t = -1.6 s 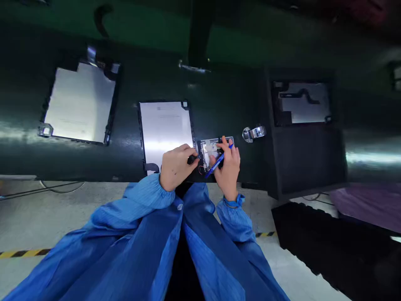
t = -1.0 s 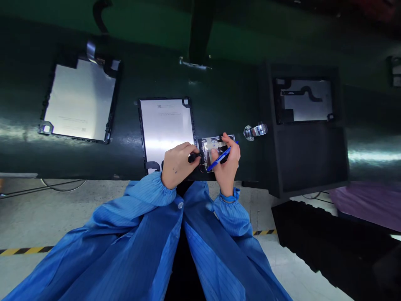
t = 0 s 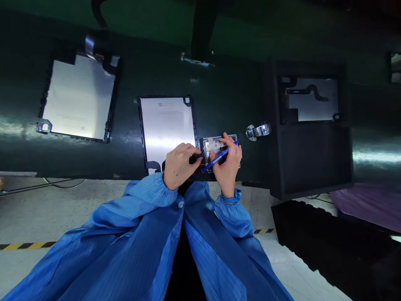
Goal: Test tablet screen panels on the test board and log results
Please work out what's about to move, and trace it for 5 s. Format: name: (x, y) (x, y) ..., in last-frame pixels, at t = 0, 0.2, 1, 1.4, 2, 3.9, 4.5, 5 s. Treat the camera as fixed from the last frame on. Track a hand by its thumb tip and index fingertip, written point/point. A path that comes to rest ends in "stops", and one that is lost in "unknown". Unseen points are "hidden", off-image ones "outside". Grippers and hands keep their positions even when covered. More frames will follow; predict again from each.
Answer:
tablet screen panel: (167, 133) (167, 133) (167, 133) (167, 133) (167, 133) (158, 139) (173, 141) (177, 145)
blue marker pen: (220, 157) (220, 156) (221, 155) (221, 153) (208, 163) (232, 154) (196, 199) (251, 217)
test circuit board: (219, 152) (219, 152) (218, 151) (218, 151) (223, 152) (217, 157) (225, 173) (225, 173)
clear protective film with blue writing: hidden hidden hidden hidden hidden (158, 138) (172, 140) (176, 143)
left hand: (198, 156)/(199, 156) (199, 156)/(201, 155) (199, 155)/(202, 153) (199, 155)/(201, 153) (133, 165)/(131, 141) (119, 130)/(139, 124) (126, 133)/(162, 133) (127, 136)/(157, 135)
right hand: (213, 152)/(218, 142) (213, 153)/(218, 142) (210, 153)/(219, 140) (209, 152)/(221, 138) (195, 175)/(196, 146) (227, 147)/(226, 138) (181, 188)/(179, 181) (240, 193)/(228, 179)

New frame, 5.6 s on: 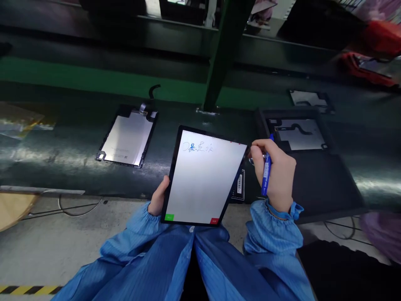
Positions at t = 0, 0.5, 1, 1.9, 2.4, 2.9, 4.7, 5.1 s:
blue marker pen: (267, 167) (275, 207) (298, 224) (296, 220) (294, 219) (291, 213) (250, 147) (247, 143)
clear protective film with blue writing: (206, 174) (210, 177) (218, 196) (218, 199) (219, 201) (215, 184) (179, 154) (181, 150)
left hand: (169, 174)/(188, 179) (168, 176)/(188, 180) (166, 179)/(175, 182) (161, 180)/(183, 183) (165, 176)/(184, 179) (168, 179)/(184, 181) (178, 172)/(194, 177) (175, 167)/(192, 169)
right hand: (253, 147)/(249, 149) (245, 190)/(242, 195) (263, 203)/(259, 209) unknown

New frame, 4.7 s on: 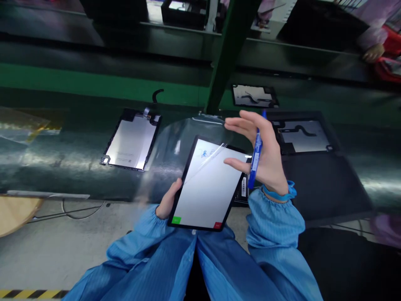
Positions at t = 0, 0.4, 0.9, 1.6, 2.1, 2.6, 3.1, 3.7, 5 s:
tablet screen panel: (208, 185) (204, 182) (202, 178) (206, 175) (207, 173) (211, 172) (209, 172) (183, 166) (195, 163)
blue marker pen: (257, 152) (252, 147) (242, 140) (282, 141) (219, 195) (243, 203) (273, 214) (246, 186) (247, 184)
test circuit board: (242, 189) (242, 189) (242, 189) (242, 189) (242, 189) (242, 189) (242, 189) (231, 185) (233, 186)
clear protective film with blue writing: (185, 159) (185, 154) (191, 152) (206, 173) (207, 172) (210, 170) (209, 171) (183, 165) (195, 162)
left hand: (183, 176)/(199, 181) (178, 170)/(196, 173) (182, 162)/(198, 163) (180, 164)/(196, 165) (177, 170)/(193, 169) (175, 174)/(184, 175) (169, 176)/(175, 173) (153, 170)/(164, 164) (165, 168)/(176, 173)
right hand: (224, 159)/(236, 118) (234, 139)/(235, 114) (232, 127)/(224, 122) (285, 126)/(271, 127) (204, 191)/(200, 185) unknown

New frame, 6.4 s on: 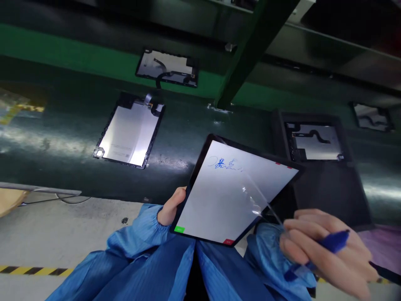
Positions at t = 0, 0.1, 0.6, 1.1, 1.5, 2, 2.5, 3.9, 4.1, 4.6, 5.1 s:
tablet screen panel: (231, 191) (231, 191) (231, 188) (217, 171) (217, 175) (217, 175) (218, 176) (193, 167) (194, 171) (230, 170) (256, 179)
blue marker pen: (318, 255) (322, 269) (330, 269) (285, 251) (285, 253) (279, 252) (316, 230) (254, 195) (256, 202) (267, 206) (286, 227)
test circuit board: hidden hidden hidden (248, 200) (248, 200) (248, 200) (248, 200) (237, 190) (239, 193) (249, 207) (240, 192)
clear protective film with blue writing: (235, 194) (236, 196) (232, 210) (220, 192) (218, 196) (219, 185) (218, 174) (192, 167) (194, 170) (231, 171) (257, 179)
left hand: (184, 189)/(197, 194) (185, 190)/(197, 194) (182, 186)/(195, 191) (183, 168)/(197, 170) (183, 166)/(196, 168) (185, 171)/(197, 172) (184, 172)/(203, 172) (160, 161)/(172, 157) (164, 162)/(174, 158) unknown
right hand: (273, 232)/(276, 236) (285, 264)/(282, 259) (287, 271)/(280, 268) (256, 237)/(260, 237) (250, 233)/(256, 235) (247, 228)/(251, 234) (302, 197)/(291, 200) (249, 183)/(244, 183) (244, 184)/(244, 179) (258, 180)/(255, 180) (275, 196)/(272, 191)

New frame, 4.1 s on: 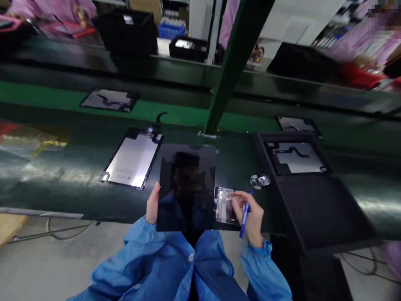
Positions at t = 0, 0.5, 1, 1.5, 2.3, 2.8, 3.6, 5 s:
tablet screen panel: (187, 187) (216, 183) (236, 187) (180, 219) (178, 204) (186, 205) stops
blue marker pen: (246, 214) (252, 214) (272, 234) (223, 199) (243, 207) (239, 198) (245, 199) (250, 202)
test circuit board: (230, 207) (237, 217) (229, 205) (224, 196) (241, 196) stops
clear protective film with blue writing: (187, 187) (217, 184) (238, 189) hidden hidden hidden hidden hidden
right hand: (233, 198)/(233, 193) (239, 190)/(239, 191) (256, 204)/(255, 200) (214, 202)/(217, 181) (229, 209)/(231, 188) (233, 192)/(238, 178) (239, 190)/(242, 182) (243, 190)/(245, 183)

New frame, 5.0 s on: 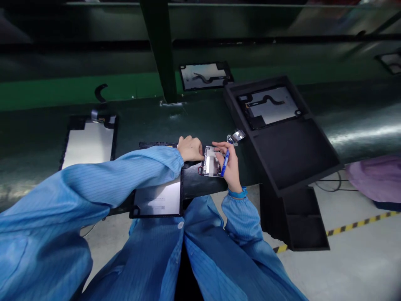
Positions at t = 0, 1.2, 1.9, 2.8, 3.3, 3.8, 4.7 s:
tablet screen panel: (158, 184) (158, 184) (158, 184) (158, 184) (158, 184) (158, 184) (165, 178)
blue marker pen: (225, 163) (229, 162) (227, 165) (220, 165) (220, 164) (220, 165) (240, 165)
left hand: (203, 157)/(199, 156) (154, 191)/(174, 183) (205, 157)/(200, 158) (201, 158)/(199, 159) (204, 159)/(204, 152) (207, 159)/(204, 152) (165, 192)/(172, 197)
right hand: (217, 153)/(218, 146) (220, 152)/(220, 147) (219, 154)/(221, 149) (213, 156)/(213, 149) (212, 155)/(213, 149) (212, 154)/(212, 149) (234, 154)/(233, 146)

